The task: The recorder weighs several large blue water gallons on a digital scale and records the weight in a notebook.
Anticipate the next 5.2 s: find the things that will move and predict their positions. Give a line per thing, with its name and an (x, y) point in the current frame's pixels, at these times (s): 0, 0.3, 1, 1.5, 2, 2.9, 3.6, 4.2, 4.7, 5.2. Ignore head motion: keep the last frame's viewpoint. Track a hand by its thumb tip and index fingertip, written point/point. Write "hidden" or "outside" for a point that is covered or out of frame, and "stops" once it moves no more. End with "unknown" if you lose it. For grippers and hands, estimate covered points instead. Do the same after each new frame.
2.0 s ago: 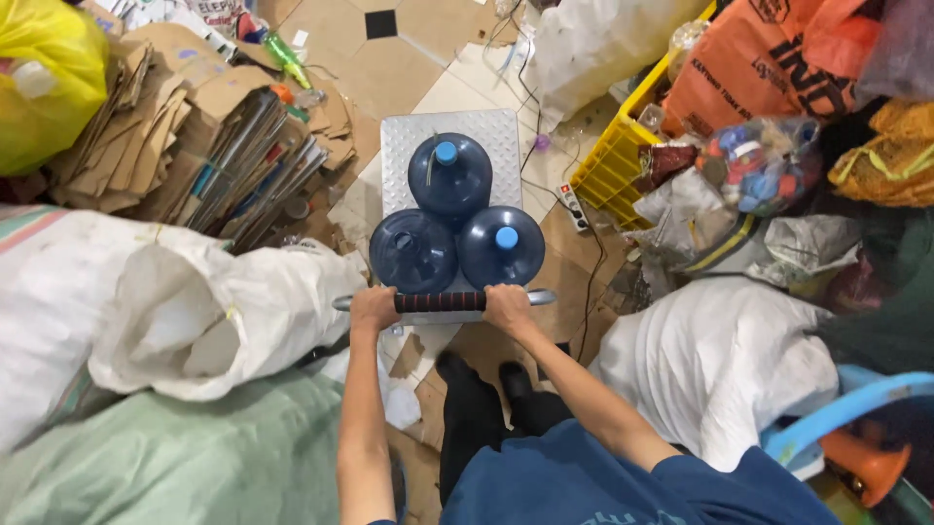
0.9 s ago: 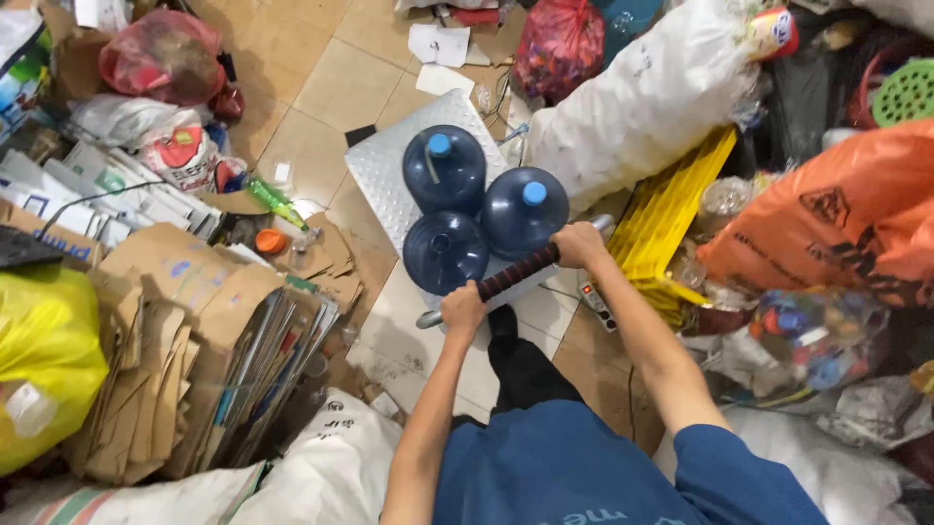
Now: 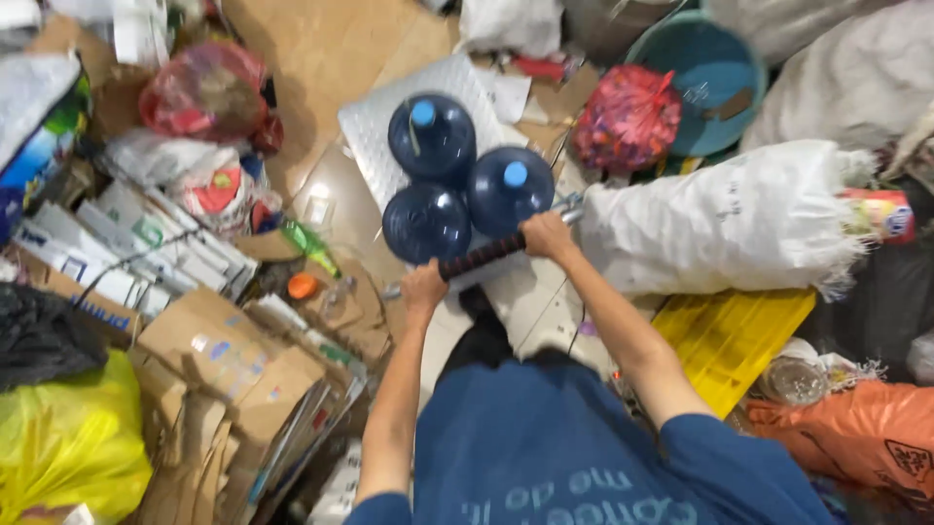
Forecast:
silver platform trolley: (445, 175) (422, 158) (415, 128) (433, 144) (428, 150) (381, 100) (357, 35) (364, 28) (354, 49) (331, 67)
blue water gallon with blue cap: (509, 190) (509, 190) (509, 190) (509, 190) (509, 190) (509, 190) (509, 190) (509, 190) (509, 190) (393, 124)
left hand: (439, 276)/(434, 276) (401, 246)/(396, 244) (379, 216)/(376, 211) (427, 245)/(423, 237) (443, 238)/(434, 233) (335, 123)/(332, 111) (328, 80)/(322, 71) (365, 58)/(343, 41) (318, 49)/(313, 54) (337, 59)/(338, 67)
right hand: (529, 248)/(526, 243) (489, 226)/(489, 217) (466, 204)/(468, 187) (514, 205)/(513, 193) (524, 198)/(522, 183) (422, 73)/(420, 65) (409, 35)/(409, 31) (413, 37)/(410, 34) (394, 63)/(395, 69) (343, 36)/(322, 6)

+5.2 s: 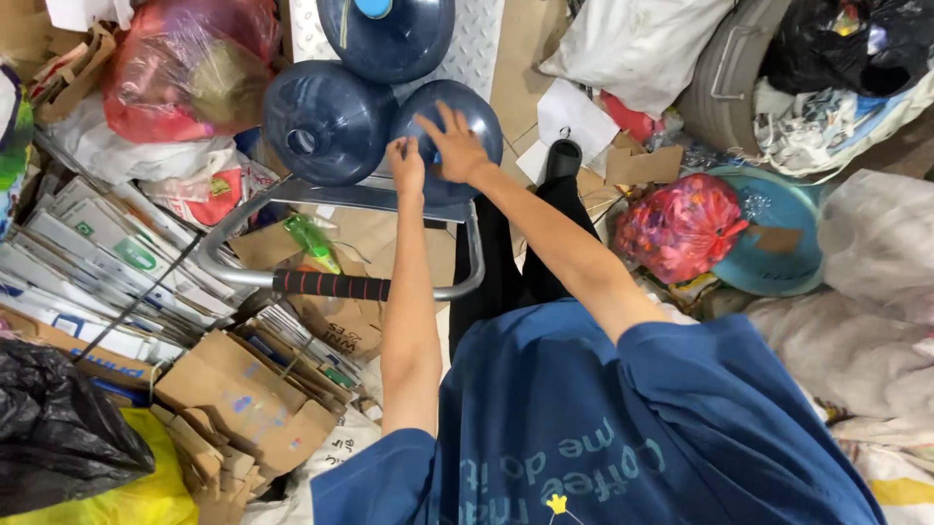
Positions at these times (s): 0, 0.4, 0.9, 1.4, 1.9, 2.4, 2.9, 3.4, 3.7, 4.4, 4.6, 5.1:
blue water gallon with blue cap: (445, 139) (434, 146) (517, 171) (622, 154) (831, 199) outside outside outside stops
blue water gallon with cap and neck strap: (387, 29) (387, 29) (387, 29) (387, 29) (387, 29) (387, 29) (387, 29) (387, 29) (387, 29) (387, 29) (387, 29) outside
left hand: (410, 135)/(407, 135) (408, 160)/(416, 160) (512, 165)/(504, 141) (621, 139)/(587, 131) (925, 163)/(864, 143) outside outside (811, 125)/(819, 81) (615, 158)/(588, 127) (425, 236)/(395, 233) (415, 202)/(381, 200) (387, 84)/(350, 89)
right hand: (438, 168)/(418, 112) (428, 177)/(427, 159) (541, 197)/(555, 172) (734, 222)/(764, 201) outside outside unknown

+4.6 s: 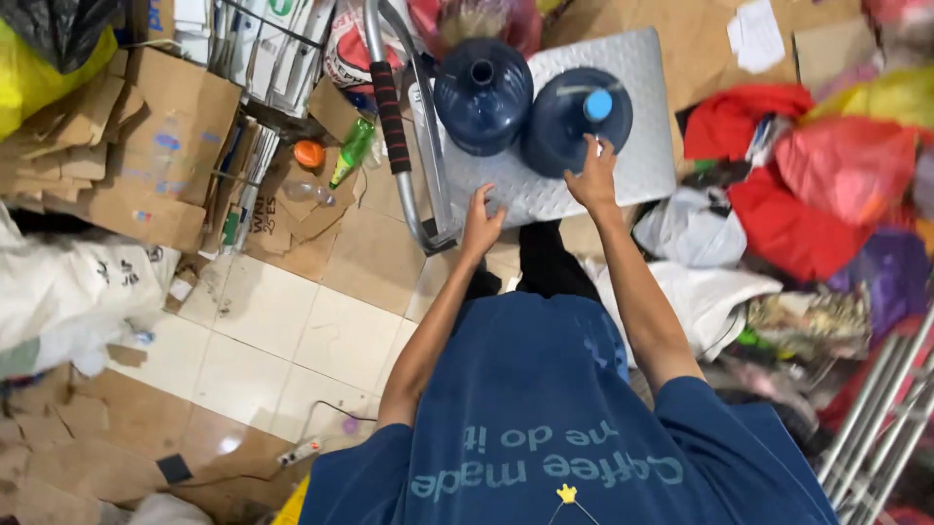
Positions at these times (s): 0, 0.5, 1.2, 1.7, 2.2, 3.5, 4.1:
blue water gallon with cap and neck strap: (578, 121) (582, 107) (583, 145) (558, 185) (582, 244) (643, 503) outside
left hand: (506, 207)/(493, 183) (570, 152)/(553, 129) (558, 172)/(541, 149) (534, 182)/(521, 148) (557, 195)/(555, 174) (683, 435)/(662, 447) outside
right hand: (563, 171)/(581, 133) (575, 114)/(579, 73) (591, 160)/(587, 128) (563, 187)/(585, 158) (594, 277)/(633, 275) outside outside

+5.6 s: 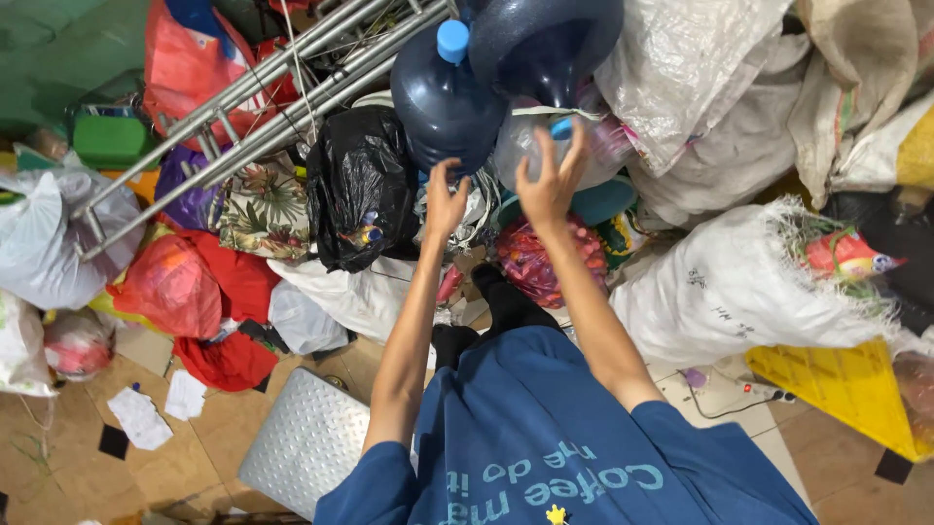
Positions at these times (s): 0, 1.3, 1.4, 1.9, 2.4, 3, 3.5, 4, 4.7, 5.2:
blue water gallon without cap: outside outside outside outside (374, 477) (383, 404) (397, 378) (378, 343) (361, 213) (353, 113)
left hand: (467, 178)/(456, 160) outside outside outside outside outside outside/(372, 520) (346, 441)/(343, 433) (299, 308)/(287, 297) (284, 183)/(277, 182)
right hand: (524, 157)/(537, 128) outside outside outside outside (372, 489)/(369, 473) (429, 473)/(435, 467) (431, 446)/(435, 440) (384, 345)/(389, 343) (339, 200)/(364, 192)

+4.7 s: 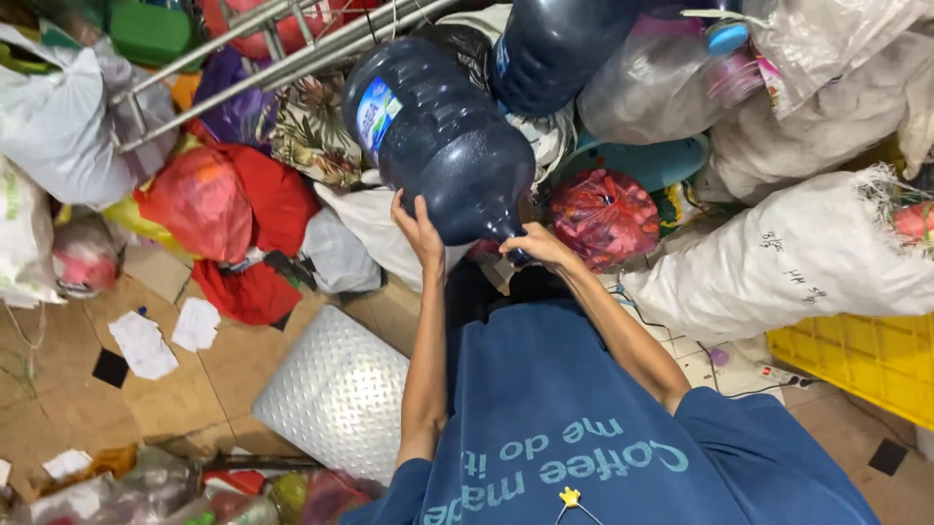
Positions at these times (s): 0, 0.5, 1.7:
blue water gallon without cap: (436, 143) (444, 2) outside
left hand: (418, 201)/(400, 191) (421, 65)/(398, 72) outside
right hand: (503, 248)/(505, 249) (488, 84)/(509, 83) outside

